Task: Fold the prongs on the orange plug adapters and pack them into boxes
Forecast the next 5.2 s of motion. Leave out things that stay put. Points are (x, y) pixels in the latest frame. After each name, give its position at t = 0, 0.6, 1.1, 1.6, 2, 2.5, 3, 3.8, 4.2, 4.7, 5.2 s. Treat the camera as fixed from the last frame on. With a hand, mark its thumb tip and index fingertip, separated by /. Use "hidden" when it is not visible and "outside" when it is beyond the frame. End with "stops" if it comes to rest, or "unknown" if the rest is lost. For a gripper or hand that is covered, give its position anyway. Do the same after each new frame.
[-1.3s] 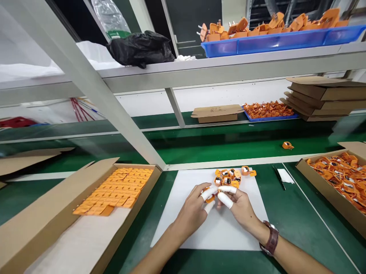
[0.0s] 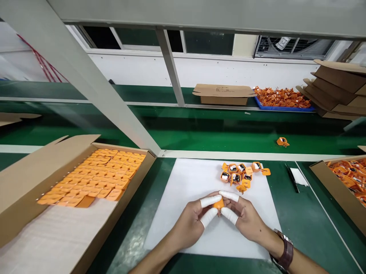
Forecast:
orange plug adapter: (218, 203) (220, 201) (208, 195) (64, 198) (81, 204) (87, 204) (93, 203) stops
orange plug adapter: (282, 142) (282, 142) (282, 142) (282, 142) (282, 142) (282, 142) (282, 142) (242, 170) (211, 192) (219, 194) (221, 198)
left hand: (220, 212)/(226, 197) (220, 205)/(224, 198) (216, 207)/(214, 187) (69, 206)/(70, 187) (69, 223)/(88, 198) (99, 203)/(98, 185) (216, 207)/(225, 205) (208, 194)/(211, 187) (220, 218)/(221, 200) (219, 211)/(218, 198) (217, 207)/(220, 194)
right hand: (220, 212)/(217, 194) (224, 210)/(219, 190) (227, 206)/(219, 193) (223, 214)/(218, 201) (223, 213)/(218, 199) (228, 220)/(216, 208) (240, 150)/(244, 141) unknown

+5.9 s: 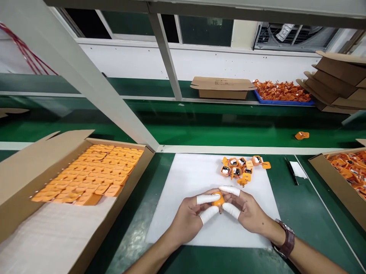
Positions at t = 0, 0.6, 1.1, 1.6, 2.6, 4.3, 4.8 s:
orange plug adapter: (218, 199) (219, 195) (213, 191) (164, 203) (77, 223) hidden (100, 201)
orange plug adapter: (301, 135) (301, 135) (301, 135) (301, 135) (301, 135) (240, 135) (210, 195)
left hand: (220, 210)/(223, 197) (217, 202)/(220, 194) (214, 198)/(209, 181) unknown
right hand: (224, 206)/(218, 189) (223, 207)/(217, 188) (226, 201)/(220, 186) (226, 203)/(219, 191) (223, 208)/(218, 192) (237, 138)/(237, 131) (222, 184)/(206, 181)

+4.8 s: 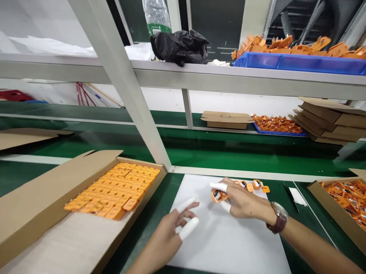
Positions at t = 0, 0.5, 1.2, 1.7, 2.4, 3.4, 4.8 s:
orange plug adapter: (218, 196) (223, 225) (217, 219) (216, 217) (219, 219) (219, 218) (119, 213)
left hand: (196, 220)/(198, 201) (224, 228)/(223, 216) (219, 217)/(219, 212) (219, 222)/(222, 211) (223, 228)/(225, 219) (224, 231)/(223, 211) (100, 234)/(124, 204)
right hand: (225, 202)/(212, 198) (228, 234)/(221, 220) (227, 229)/(221, 218) (225, 227)/(218, 215) (223, 228)/(218, 212) (225, 218)/(219, 205) (226, 232)/(220, 217)

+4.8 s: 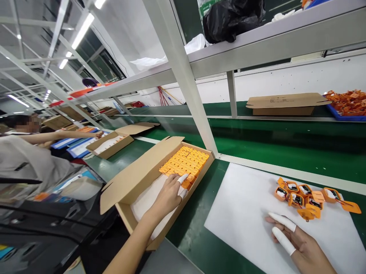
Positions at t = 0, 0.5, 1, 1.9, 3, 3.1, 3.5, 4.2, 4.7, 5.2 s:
orange plug adapter: (332, 196) (332, 196) (336, 197) (273, 221) (262, 218) (263, 216) (263, 216) (268, 218) (274, 220) (271, 220)
right hand: (277, 235)/(268, 215) (291, 232)/(285, 214) (332, 206)/(333, 185) (280, 231)/(276, 208) (273, 234)/(268, 221) (275, 231)/(269, 219) (274, 235)/(268, 216) (277, 235)/(271, 220) (279, 233)/(274, 222) (277, 224)/(272, 210)

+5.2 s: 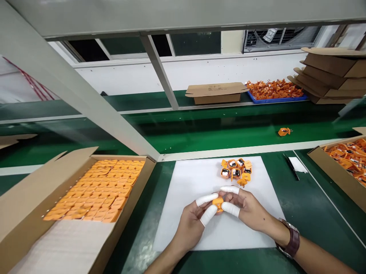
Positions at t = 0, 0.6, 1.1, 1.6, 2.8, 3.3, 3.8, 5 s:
orange plug adapter: (218, 204) (219, 205) (219, 203) (213, 194) (57, 214) (41, 224) hidden (44, 228)
orange plug adapter: (284, 132) (284, 132) (284, 132) (261, 135) (214, 228) (212, 231) (208, 235) (223, 211)
left hand: (217, 208)/(219, 197) (221, 210)/(221, 202) (220, 205)/(221, 198) (211, 203)/(212, 188) (59, 220)/(48, 203) (34, 239)/(38, 215) (36, 229)/(21, 213) (220, 201)/(223, 196)
right hand: (222, 205)/(219, 194) (221, 207)/(217, 196) (224, 211)/(216, 192) (254, 137)/(258, 125) (222, 219)/(215, 203) unknown

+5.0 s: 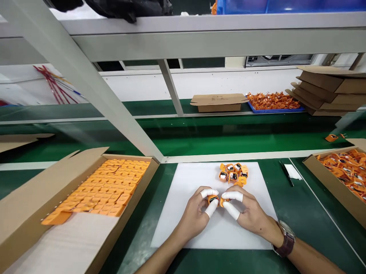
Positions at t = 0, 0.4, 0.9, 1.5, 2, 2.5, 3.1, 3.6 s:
orange plug adapter: (217, 200) (210, 197) (214, 197) (216, 196) (217, 199) (216, 196) (214, 197) (215, 199)
left hand: (217, 201)/(220, 196) (215, 201)/(218, 193) (219, 199)/(218, 193) (218, 202)/(222, 194) (218, 207)/(223, 196) (221, 210)/(223, 193) (220, 207)/(221, 193) (218, 205)/(223, 195)
right hand: (226, 206)/(220, 199) (229, 208)/(212, 205) (224, 211)/(218, 199) (223, 206)/(218, 197) (223, 205)/(217, 194) (225, 208)/(218, 197) (226, 208)/(219, 198) (222, 210)/(215, 202)

